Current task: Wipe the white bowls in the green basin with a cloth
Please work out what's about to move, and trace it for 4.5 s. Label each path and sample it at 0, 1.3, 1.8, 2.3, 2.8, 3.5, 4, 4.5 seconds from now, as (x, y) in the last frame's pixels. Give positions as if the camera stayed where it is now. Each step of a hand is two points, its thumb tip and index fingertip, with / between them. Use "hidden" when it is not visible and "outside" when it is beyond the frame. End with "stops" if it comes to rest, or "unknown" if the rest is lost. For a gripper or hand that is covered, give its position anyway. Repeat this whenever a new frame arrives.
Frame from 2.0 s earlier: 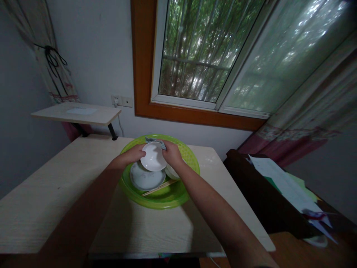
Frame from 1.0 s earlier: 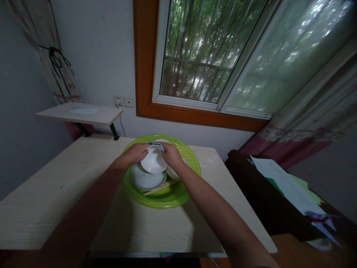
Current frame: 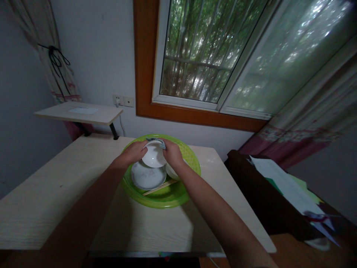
grey-blue cloth: (158, 141) (159, 143) (166, 143) (162, 149) (159, 146) (162, 153) stops
right hand: (165, 149)/(156, 139) (163, 148)/(157, 143) (165, 145)/(161, 143) (156, 146)/(158, 140) (162, 145)/(159, 137) (162, 148)/(157, 139) (161, 146)/(164, 141) (160, 147)/(160, 149)

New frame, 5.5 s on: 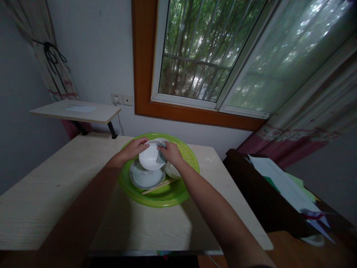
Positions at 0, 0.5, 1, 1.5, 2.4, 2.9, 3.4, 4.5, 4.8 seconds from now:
white bowl: (152, 156) (156, 148) (153, 157) (156, 148) (154, 153) (153, 153) (154, 157) (156, 150) (156, 150)
left hand: (150, 145)/(150, 145) (151, 145)/(150, 136) (149, 148)/(153, 143) (151, 144)/(152, 134) (149, 145)/(152, 135) (148, 146)/(152, 141) unknown
right hand: (159, 148)/(158, 148) (163, 144)/(163, 146) (158, 149)/(159, 149) (163, 144)/(164, 145) (161, 146)/(160, 147) (159, 147)/(159, 148) (158, 147)/(158, 148) (162, 144)/(163, 145) (164, 143)/(165, 145)

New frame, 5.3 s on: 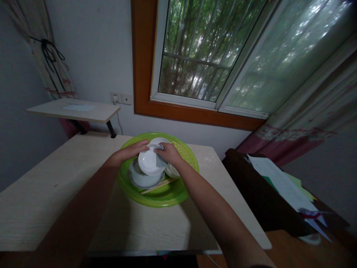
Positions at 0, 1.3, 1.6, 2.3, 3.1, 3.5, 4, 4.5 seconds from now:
white bowl: (152, 160) (153, 155) (155, 150) (154, 154) (152, 159) (157, 149) (155, 153) (154, 156)
grey-blue cloth: (160, 157) (162, 152) (163, 151) (162, 153) (161, 157) (165, 150) (164, 153) (163, 155)
left hand: (148, 148)/(150, 147) (151, 145)/(153, 140) (151, 144)/(152, 141) (151, 144)/(153, 142) (151, 146)/(151, 147) (152, 145)/(154, 140) (151, 147)/(154, 146) unknown
right hand: (156, 151)/(157, 150) (159, 145)/(160, 145) (162, 143)/(163, 144) (160, 146)/(161, 145) (156, 150)/(157, 148) (163, 143)/(165, 142) (160, 146)/(162, 144) (159, 147)/(160, 145)

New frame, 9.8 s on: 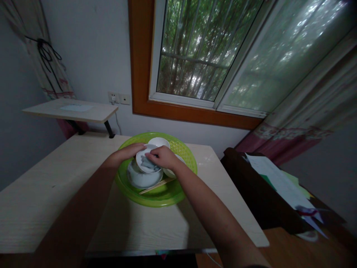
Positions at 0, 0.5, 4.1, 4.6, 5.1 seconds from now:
white bowl: (148, 159) (146, 171) (142, 172) stops
grey-blue cloth: (148, 159) (169, 145) (166, 136) (146, 145) (151, 143)
white bowl: (159, 146) (159, 146) (149, 148) stops
left hand: (148, 147)/(149, 152) (148, 157)/(147, 160) (145, 137)/(151, 139) unknown
right hand: (147, 155)/(152, 162) (177, 133)/(174, 137) (165, 135)/(168, 134) (144, 158)/(140, 157) (139, 165)/(144, 150)

